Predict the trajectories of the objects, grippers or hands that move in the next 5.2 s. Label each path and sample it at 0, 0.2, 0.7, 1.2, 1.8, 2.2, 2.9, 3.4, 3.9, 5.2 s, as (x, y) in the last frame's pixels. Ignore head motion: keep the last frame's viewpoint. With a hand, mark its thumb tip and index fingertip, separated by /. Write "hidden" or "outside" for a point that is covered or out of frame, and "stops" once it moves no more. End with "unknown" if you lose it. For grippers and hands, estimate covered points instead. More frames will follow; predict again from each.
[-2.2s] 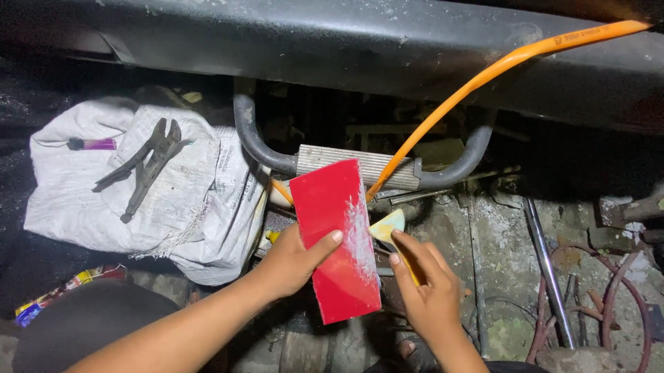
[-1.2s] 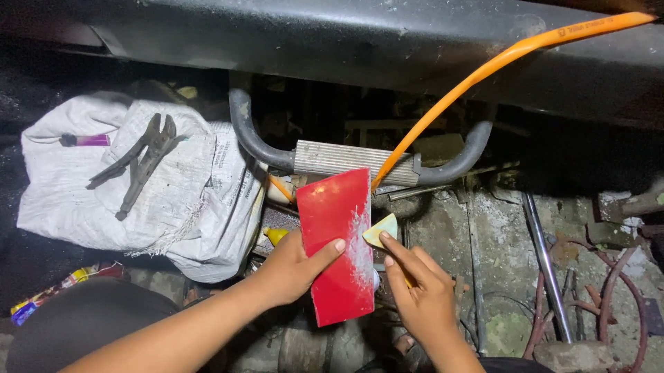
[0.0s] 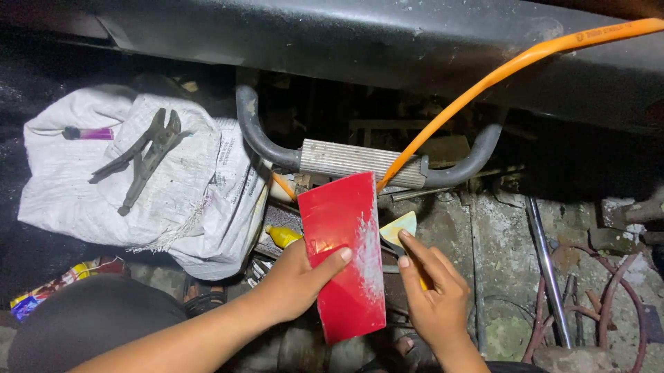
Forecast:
red rectangular plastic sheet: (344, 255) (344, 254) (340, 257) (298, 295) (263, 252) (265, 264) (280, 264) (302, 265) (307, 279) (350, 279)
small scraper with yellow handle: (405, 238) (404, 239) (380, 247) (378, 262) (342, 296) (355, 296) (368, 290) (361, 284) (355, 293) (403, 273)
left hand: (347, 252)/(355, 253) (347, 251)/(356, 250) (345, 261)/(345, 272) (297, 290)/(304, 283) (249, 245)/(266, 237) (239, 251)/(265, 255) (281, 284)/(292, 268) (304, 284)/(312, 270) (310, 304)/(319, 279) (274, 260)/(289, 224)
right hand: (405, 260)/(404, 236) (405, 262)/(404, 238) (384, 273)/(379, 243) (387, 279)/(382, 251) (350, 310)/(347, 300) (360, 313)/(358, 296) (374, 302)/(380, 265) (365, 296)/(369, 265) (359, 297)/(360, 272) (380, 290)/(378, 279)

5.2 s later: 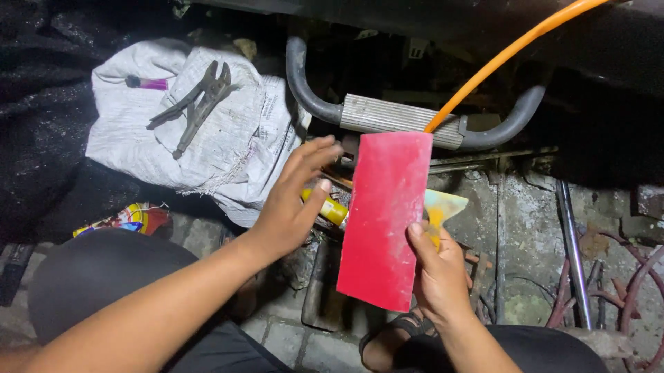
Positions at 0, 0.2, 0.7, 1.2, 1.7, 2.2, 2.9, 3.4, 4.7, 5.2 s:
red rectangular plastic sheet: (385, 220) (369, 228) (341, 206) (325, 189) (352, 231) (359, 247) (309, 160) (338, 218) (366, 194) (351, 158)
small scraper with yellow handle: (437, 216) (419, 223) (419, 215) (373, 221) (422, 205) (401, 217) (382, 231) (439, 211) (424, 194) (363, 209)
left hand: (325, 182)/(339, 151) (336, 200)/(362, 205) (356, 214)/(354, 207) (330, 190)/(334, 186) (356, 234)/(364, 238) (361, 259)/(348, 273) (321, 185)/(323, 194) (289, 229)/(323, 214) (318, 213)/(352, 187) (351, 182)/(345, 200)
right hand: (414, 228)/(411, 223) (400, 233)/(395, 234) (400, 221)/(397, 208) (381, 244)/(374, 217) (426, 217)/(423, 202) (409, 226)/(398, 226) (391, 242)/(386, 222) (450, 224)/(437, 203) (430, 205)/(418, 187) (371, 231)/(363, 210)

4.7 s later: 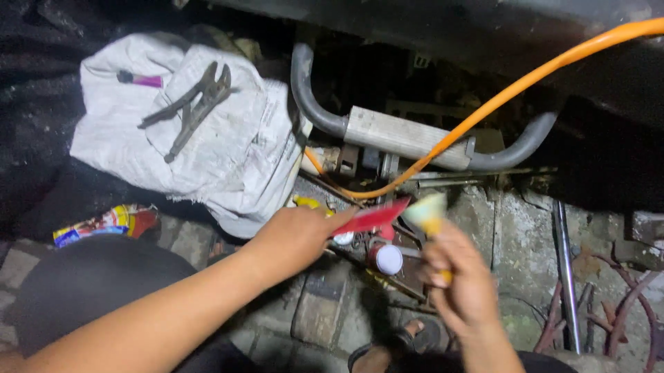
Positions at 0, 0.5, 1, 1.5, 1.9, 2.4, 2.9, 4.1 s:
red rectangular plastic sheet: (368, 218) (357, 180) (363, 218) (339, 163) (388, 235) (362, 221) (348, 182) (360, 202)
small scraper with yellow handle: (431, 224) (363, 230) (423, 215) (373, 246) (396, 236) (435, 219) (409, 223) (417, 218)
left hand: (317, 235)/(354, 208) (355, 206)/(347, 223) (323, 237)/(349, 211) (352, 183)/(352, 180) (339, 236)/(390, 210) (367, 223)/(367, 230) (353, 186)/(358, 187) (366, 211)/(372, 215)
right hand: (437, 237)/(424, 214) (371, 254)/(364, 232) (434, 225)/(423, 209) (383, 263)/(374, 252) (403, 238)/(392, 225) (436, 240)/(438, 212) (414, 247)/(411, 221) (419, 244)/(422, 217)

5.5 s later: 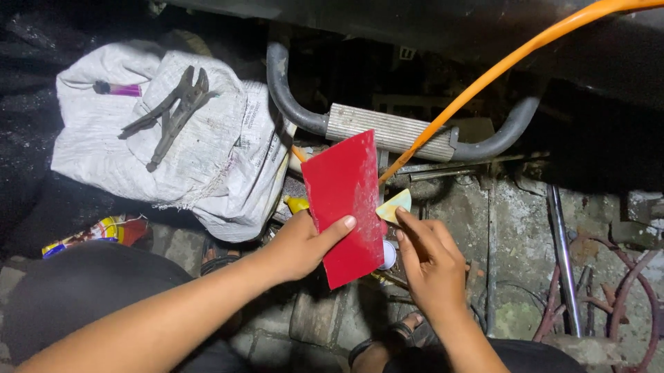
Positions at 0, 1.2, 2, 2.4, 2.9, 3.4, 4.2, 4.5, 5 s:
small scraper with yellow handle: (399, 213) (398, 216) (407, 210) (400, 213) (399, 214) (399, 215) (398, 216) (399, 215) (418, 212)
left hand: (351, 222)/(360, 225) (352, 231)/(356, 241) (344, 215)/(353, 219) (349, 220)/(358, 224) (352, 226)/(361, 231) (353, 229)/(364, 231) (355, 232)/(357, 246) (355, 233)/(361, 240) (352, 227)/(354, 236)
right hand: (401, 237)/(402, 211) (398, 240)/(399, 213) (408, 234)/(410, 209) (401, 237)/(402, 212) (400, 238)/(402, 211) (400, 238)/(402, 212) (399, 238)/(400, 212) (399, 236)/(399, 212) (419, 229)/(418, 201)

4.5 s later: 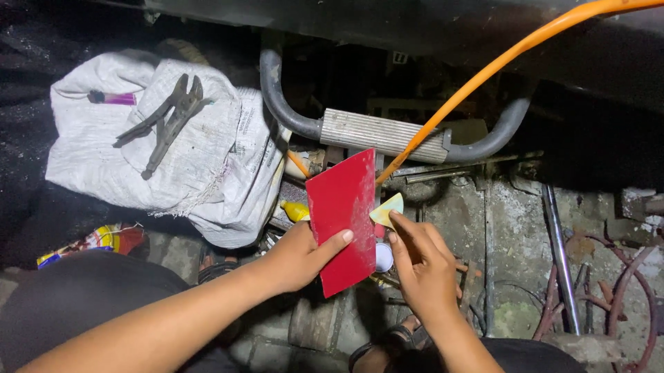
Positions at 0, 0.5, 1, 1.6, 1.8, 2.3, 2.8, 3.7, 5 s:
red rectangular plastic sheet: (344, 221) (341, 219) (334, 207) (340, 216) (342, 221) (347, 234) (334, 213) (340, 218) (337, 237)
small scraper with yellow handle: (393, 217) (412, 213) (394, 222) (393, 222) (393, 223) (394, 223) (419, 210) (388, 222) (373, 247)
left hand: (350, 235)/(356, 242) (347, 230)/(349, 238) (339, 218)/(345, 212) (344, 228)/(351, 231) (347, 233)/(354, 236) (352, 245)/(361, 246) (340, 216)/(341, 229) (345, 231)/(351, 236) (343, 234)/(345, 237)
right hand: (393, 238)/(393, 213) (413, 230)/(412, 202) (404, 229)/(395, 213) (401, 232)/(396, 217) (401, 232)/(395, 217) (401, 233)/(397, 217) (420, 226)/(427, 205) (390, 243)/(389, 218) (381, 255)/(377, 250)

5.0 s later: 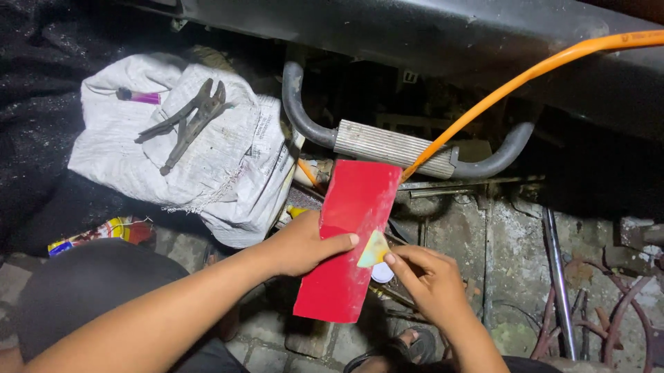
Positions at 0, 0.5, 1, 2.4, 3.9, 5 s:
red rectangular plastic sheet: (348, 240) (350, 243) (347, 245) (343, 246) (342, 210) (336, 187)
small scraper with yellow handle: (381, 253) (377, 258) (372, 276) (379, 269) (396, 247) (380, 232)
left hand: (354, 237)/(355, 241) (359, 234)/(360, 243) (355, 236)/(353, 245) (351, 240)/(346, 250) (344, 206)/(351, 209) (344, 199)/(355, 204)
right hand: (388, 260)/(384, 256) (384, 266)/(379, 260) (380, 282)/(378, 278) (388, 274)/(391, 270) (406, 255)/(403, 252) (393, 256)/(388, 225)

